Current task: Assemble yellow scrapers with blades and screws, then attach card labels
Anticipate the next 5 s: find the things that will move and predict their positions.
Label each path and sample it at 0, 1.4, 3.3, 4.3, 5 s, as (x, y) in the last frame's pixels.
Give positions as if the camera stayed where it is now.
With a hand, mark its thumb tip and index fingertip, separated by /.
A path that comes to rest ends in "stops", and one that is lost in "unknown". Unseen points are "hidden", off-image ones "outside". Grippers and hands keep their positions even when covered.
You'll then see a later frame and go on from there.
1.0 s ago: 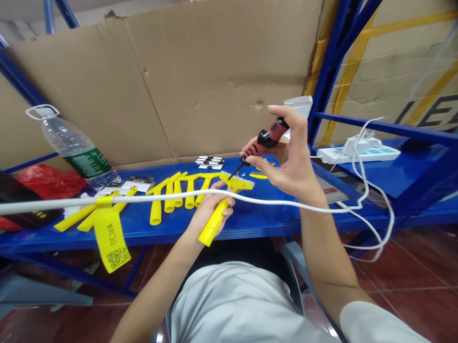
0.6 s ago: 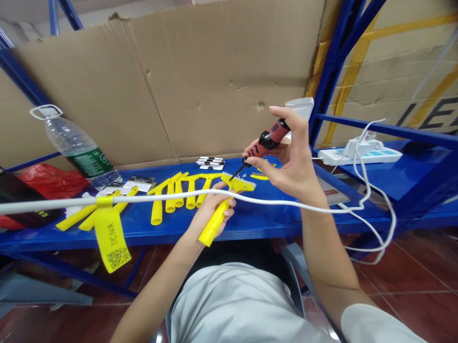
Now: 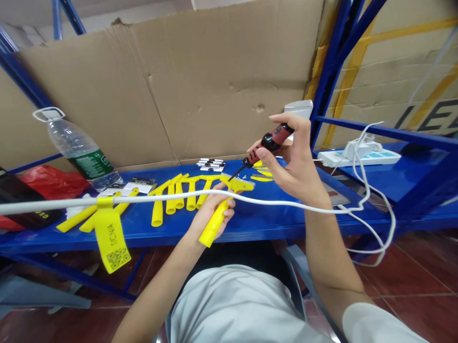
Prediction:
red and black electric screwdriver: (269, 143) (269, 186) hidden (276, 186) (276, 186)
assembled yellow scraper: (220, 212) (201, 194) (254, 134) (273, 123) (278, 119)
left hand: (233, 191)/(223, 184) (207, 179)/(194, 171) unknown
right hand: (257, 156)/(268, 117) (262, 194)/(258, 192) (262, 146)/(254, 134) (274, 136)/(274, 125) (272, 133)/(276, 123)

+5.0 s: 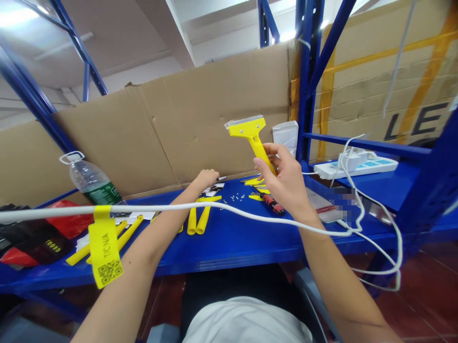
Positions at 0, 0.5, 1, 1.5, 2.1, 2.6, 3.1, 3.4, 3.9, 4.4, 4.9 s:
assembled yellow scraper: (258, 147) (263, 156) (256, 164) (254, 171) (242, 173) (239, 182) (247, 181) (245, 182) (230, 208) (236, 230) (238, 232)
black and white card label: (217, 179) (212, 158) (214, 193) (230, 208) (241, 220) (242, 226) (244, 219) (239, 216) (228, 206) (233, 201) (235, 198)
left hand: (219, 183)/(217, 178) (204, 163)/(206, 161) (215, 200)/(216, 199) (218, 210)/(218, 199) (230, 217)/(222, 209) (241, 234)/(226, 218) (234, 228)/(239, 225) (227, 225)/(236, 214) (227, 219)/(233, 215) (226, 206)/(222, 204) (228, 201)/(229, 201)
right hand: (255, 159)/(258, 150) (260, 152)/(257, 148) (237, 173)/(254, 164) (237, 168)/(255, 163) (232, 175)/(239, 167) (227, 184)/(240, 158) (241, 165)/(254, 141) (243, 167)/(254, 143) (229, 184)/(241, 179) (227, 199)/(236, 193) (231, 198)/(238, 191)

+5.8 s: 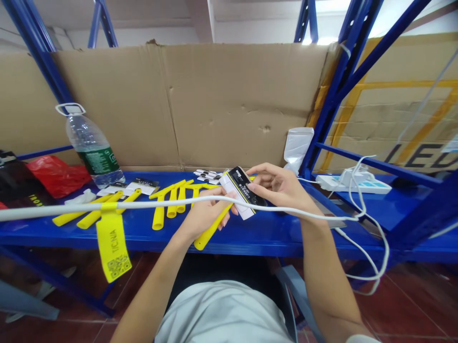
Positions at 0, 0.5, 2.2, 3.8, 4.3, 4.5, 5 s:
red and black electric screwdriver: (280, 206) (280, 206) hidden (271, 194) (280, 201) (289, 212) (289, 212)
assembled yellow scraper: (217, 220) (224, 199) (129, 198) (135, 206) stops
black and white card label: (242, 192) (243, 184) (148, 163) (140, 188) stops
yellow scraper handle: (160, 211) (160, 211) (160, 211) hidden (158, 197) (155, 190) (185, 205)
left hand: (242, 195)/(235, 204) (234, 200)/(240, 187) (138, 167)/(139, 182) unknown
right hand: (246, 186)/(245, 175) (255, 173)/(247, 173) (247, 181)/(246, 184) (272, 198)/(266, 189) (279, 203)/(282, 197) (276, 194)/(277, 192) (268, 195)/(265, 195)

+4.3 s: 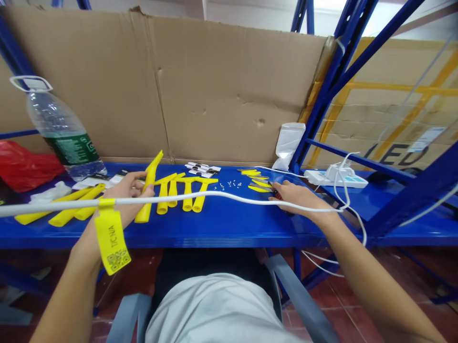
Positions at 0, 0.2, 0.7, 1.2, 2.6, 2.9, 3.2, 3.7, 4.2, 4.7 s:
red and black electric screwdriver: (278, 194) (289, 206) stops
yellow scraper handle: (148, 191) (146, 183) (184, 199) (217, 197) (218, 222) (217, 222) (216, 214) stops
metal scraper blade: hidden hidden hidden (256, 182) (233, 184) (234, 185) (221, 175) stops
small yellow clamp plate: hidden hidden hidden hidden hidden hidden hidden (255, 188) (244, 161) (264, 137)
left hand: (155, 186)/(148, 176) (151, 174)/(146, 164) (195, 179)/(190, 187) (229, 176)/(222, 180) (234, 186)/(236, 189) (237, 185)/(231, 194) (225, 175)/(220, 190) stops
right hand: (271, 197)/(274, 190) (268, 188)/(270, 185) (260, 189)/(258, 188) (252, 185)/(254, 180) (222, 185)/(228, 176) (222, 182)/(229, 179) (231, 174)/(237, 172) (254, 198)/(255, 188) (239, 167)/(242, 165) (257, 141)/(257, 134)

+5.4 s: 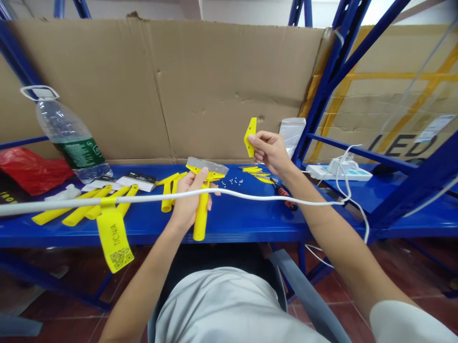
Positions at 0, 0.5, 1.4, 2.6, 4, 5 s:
yellow scraper handle: (203, 205) (191, 208) (193, 207) (203, 210) (200, 212) (200, 207)
small yellow clamp plate: (250, 137) (209, 166) (209, 168) (210, 176) (210, 177) (215, 173)
left hand: (213, 166)/(210, 178) (215, 171)/(210, 184) (217, 172)/(213, 181) (218, 178)/(220, 182) (221, 179)/(223, 180) (224, 178)/(222, 194)
right hand: (249, 136)/(255, 147) (204, 169)/(213, 174) (209, 167)/(208, 167) (209, 173)/(216, 176) (208, 174)/(217, 175) (210, 170)/(212, 170)

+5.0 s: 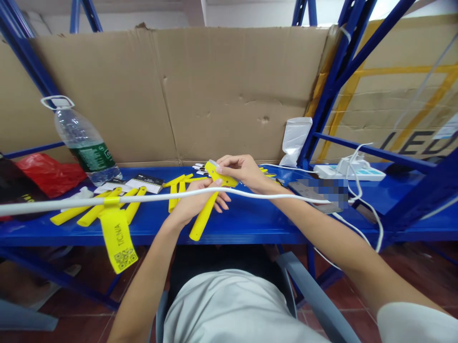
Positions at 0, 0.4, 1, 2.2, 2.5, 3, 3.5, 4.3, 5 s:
yellow scraper handle: (206, 209) (202, 202) (199, 199) (205, 205) (206, 210) (206, 210) (208, 211) (204, 207) (205, 206)
metal scraper blade: (220, 169) (213, 159) (200, 155) (214, 164) (218, 168) (212, 166) (213, 167) (211, 163) (208, 161)
small yellow clamp plate: (220, 174) (210, 166) (198, 162) (213, 170) (216, 174) (211, 173) (212, 174) (209, 169) (206, 167)
small screw: hidden hidden hidden (240, 184) (234, 157) (221, 179) (222, 179) (217, 172) (216, 170)
left hand: (230, 179)/(228, 196) (216, 170)/(214, 188) (204, 164)/(206, 185) (221, 172)/(217, 188) (224, 175)/(220, 192) (225, 176)/(219, 191) (224, 176)/(220, 190) (215, 170)/(215, 187) (213, 169)/(215, 186)
right hand: (215, 172)/(217, 172) (226, 149)/(227, 160) (250, 181)/(246, 180) (244, 193)/(244, 191) (232, 157)/(237, 158) (222, 181)/(223, 179) (221, 182)/(225, 179) (229, 156)/(231, 159) (250, 184)/(247, 184)

